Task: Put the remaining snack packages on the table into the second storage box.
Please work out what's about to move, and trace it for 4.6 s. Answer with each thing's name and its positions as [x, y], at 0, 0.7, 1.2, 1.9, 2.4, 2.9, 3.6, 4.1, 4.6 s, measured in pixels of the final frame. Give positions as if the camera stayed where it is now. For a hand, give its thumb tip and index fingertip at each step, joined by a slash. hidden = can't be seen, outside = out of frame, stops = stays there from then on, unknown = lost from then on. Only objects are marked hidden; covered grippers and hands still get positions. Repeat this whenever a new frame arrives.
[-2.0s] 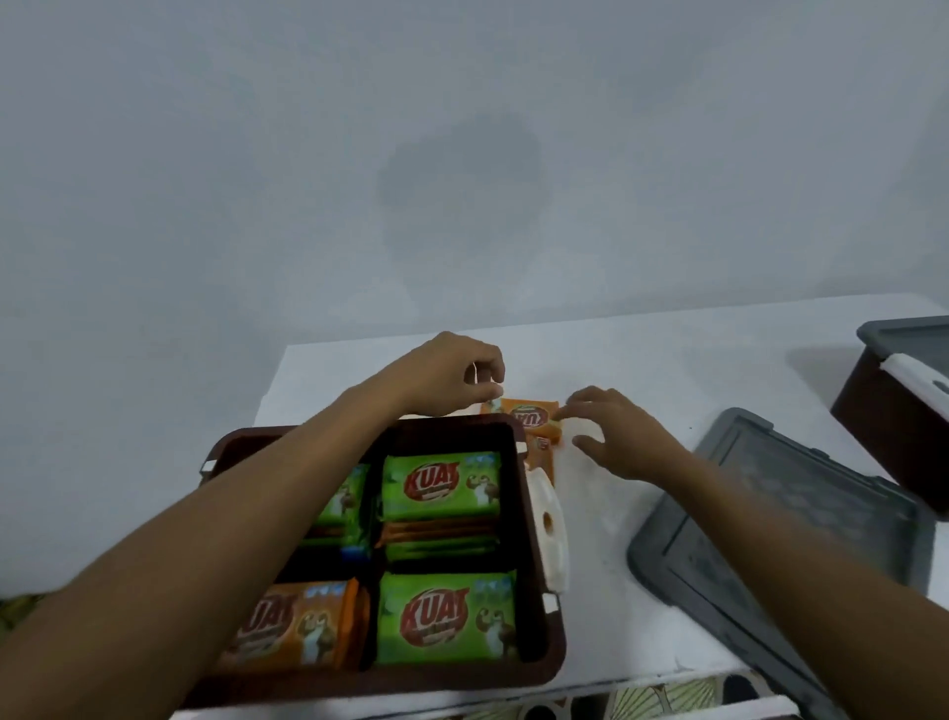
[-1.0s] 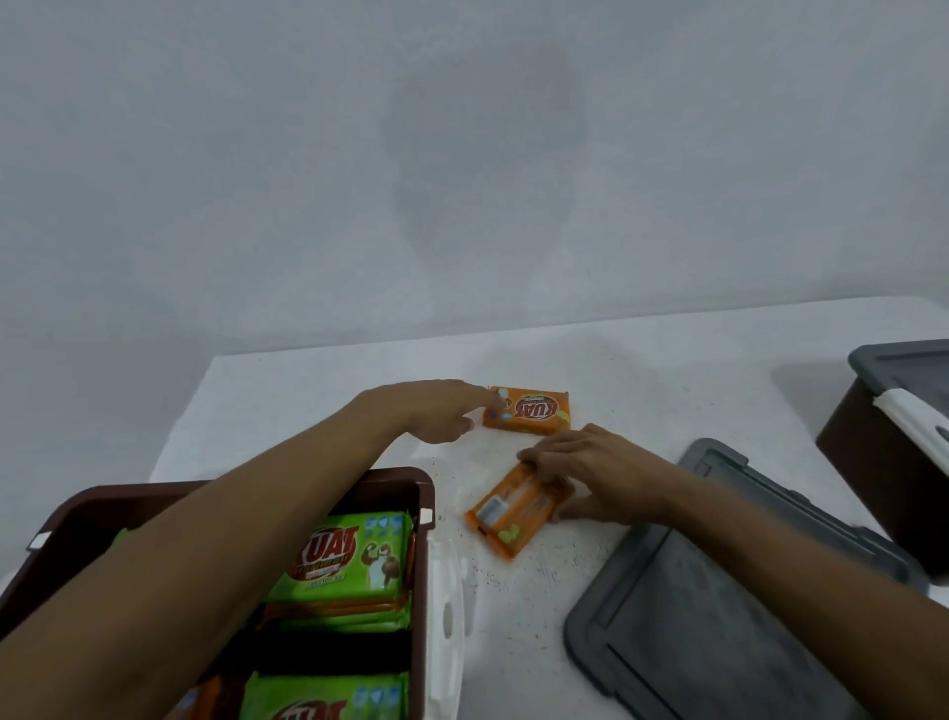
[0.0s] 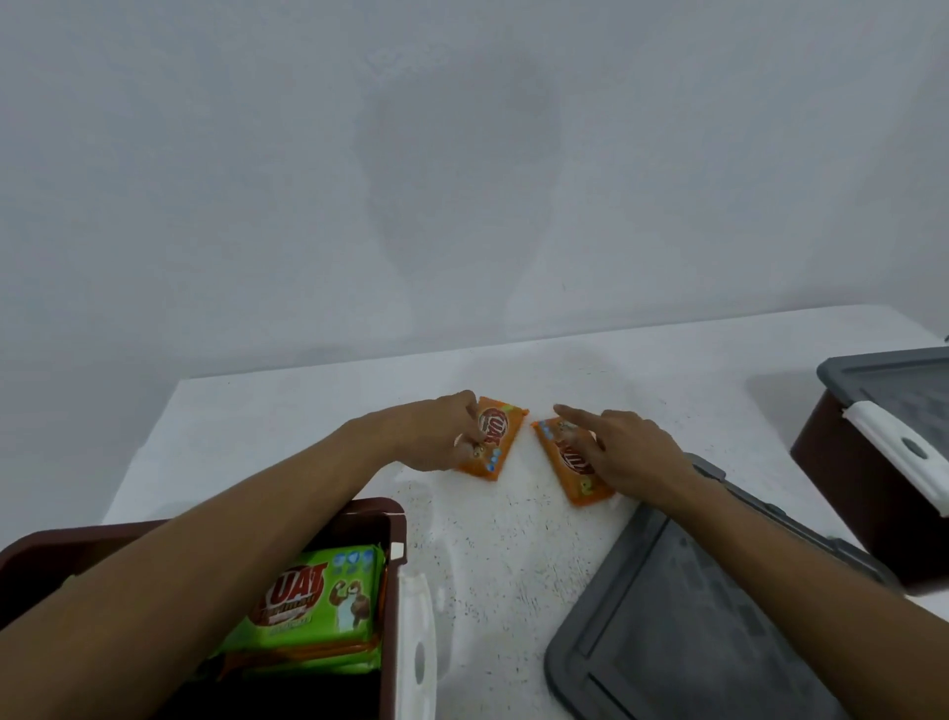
orange snack package: [491, 436] [459, 450] [369, 408] outside outside outside [249, 631] stops
orange snack package: [574, 459] [574, 460] [528, 433] outside outside outside [345, 719] [457, 614] [457, 614]
left hand: [474, 449]/[487, 435] [442, 477]/[464, 426] [378, 442]/[370, 392] outside outside outside [75, 704]/[142, 684] [114, 671]/[136, 619] [148, 679]/[184, 567]
right hand: [562, 436]/[551, 398] [580, 488]/[562, 415] [514, 465]/[517, 420] outside outside/[242, 716] outside/[229, 705] outside [188, 676]/[189, 662] [277, 664]/[289, 638]

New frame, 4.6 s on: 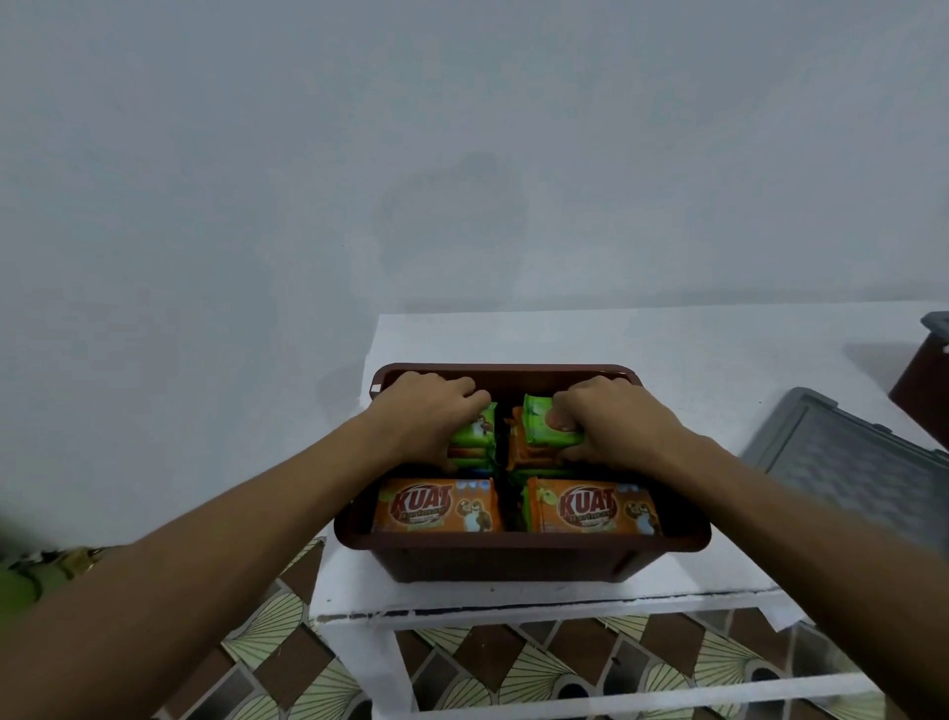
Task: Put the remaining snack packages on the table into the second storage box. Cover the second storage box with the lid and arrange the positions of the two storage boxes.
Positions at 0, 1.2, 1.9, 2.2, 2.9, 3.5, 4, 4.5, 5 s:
brown storage box with white latches: [516, 478] [610, 428] [666, 455] [666, 455] [666, 455] [666, 455] [666, 455] [666, 455] [643, 479]
gray plastic lid: [853, 482] [853, 482] [850, 509] [894, 543] outside [879, 409] [614, 393] [604, 395] [615, 397]
left hand: [459, 466]/[478, 399] [517, 352]/[510, 346] [751, 395]/[745, 374] [899, 476]/[877, 446] [903, 505]/[847, 426] [846, 414]/[782, 337] [571, 400]/[530, 360] [503, 379]/[456, 349] [525, 389]/[494, 369]
right hand: [555, 458]/[581, 428] [697, 380]/[682, 347] [871, 499]/[882, 463] [915, 528]/outside outside outside [689, 392]/[703, 353] [680, 388]/[723, 345] [683, 396]/[730, 372]

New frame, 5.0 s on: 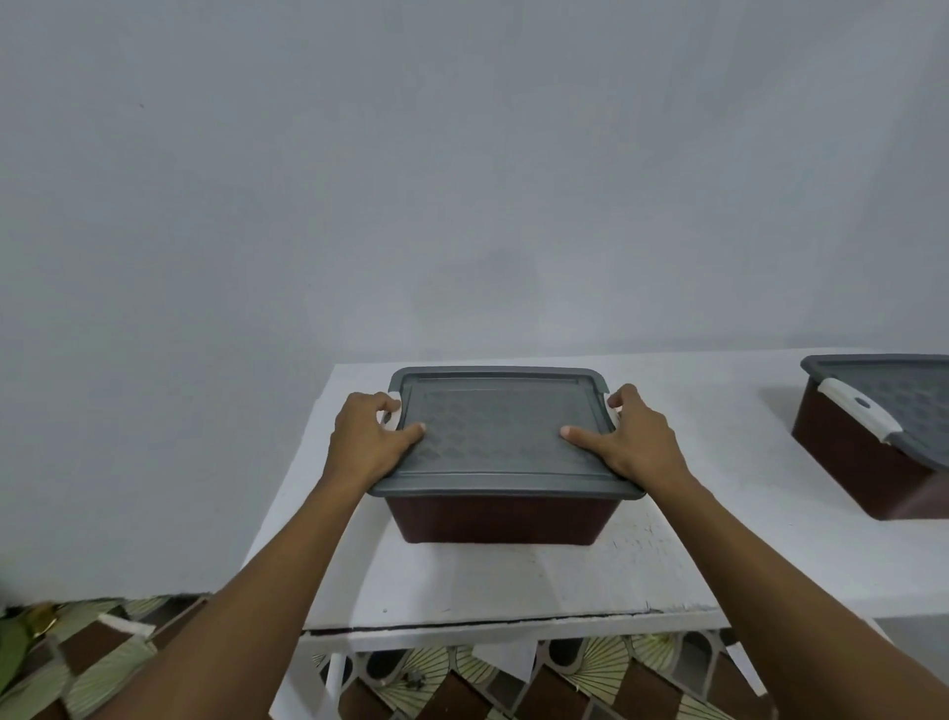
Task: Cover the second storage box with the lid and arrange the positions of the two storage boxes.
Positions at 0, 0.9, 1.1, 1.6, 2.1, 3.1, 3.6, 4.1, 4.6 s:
brown storage box with white latches: [503, 499] [622, 472] [641, 461] [600, 402] [564, 364] stops
gray plastic lid: [503, 430] [613, 410] [630, 402] [591, 353] [560, 320] stops
brown storage box with white latches: [885, 469] [885, 469] [885, 469] [885, 469] [885, 469] [945, 480] [926, 483] [839, 479] [863, 473]
gray plastic lid: [897, 401] [897, 401] [897, 401] [897, 401] [897, 401] outside [880, 416] [790, 414] [808, 379]
left hand: [423, 424]/[400, 408] [546, 398]/[504, 393] [552, 382]/[516, 385] [510, 343]/[509, 348] [484, 312]/[485, 311] [663, 375]/[629, 349] [894, 412]/[843, 387] [723, 401]/[715, 383] [746, 347]/[727, 363]
right hand: [560, 429]/[610, 409] [721, 390]/[709, 389] [729, 386]/[715, 382] [668, 344]/[661, 349] [631, 315]/[620, 318] [846, 357]/[826, 350] outside outside/[948, 375] outside/[943, 372]

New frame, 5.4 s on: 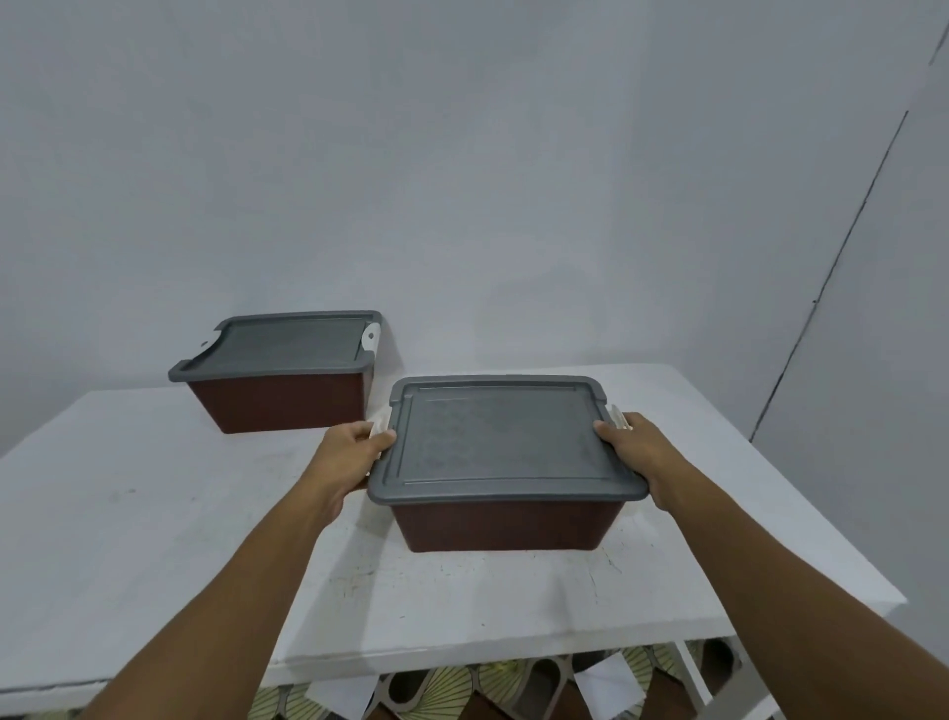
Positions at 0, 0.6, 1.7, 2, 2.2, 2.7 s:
brown storage box with white latches: [506, 509] [508, 507] [453, 391] [448, 382] stops
gray plastic lid: [504, 436] [503, 435] [451, 347] [446, 339] stops
left hand: [392, 432]/[394, 430] [423, 425]/[396, 405] [388, 336]/[373, 345] [398, 331]/[374, 337] [390, 327]/[375, 339] [343, 357]/[320, 359]
right hand: [596, 420]/[607, 424] [589, 413]/[598, 413] [508, 328]/[514, 334] [508, 321]/[514, 324] [512, 326]/[517, 327] [408, 366]/[424, 354]

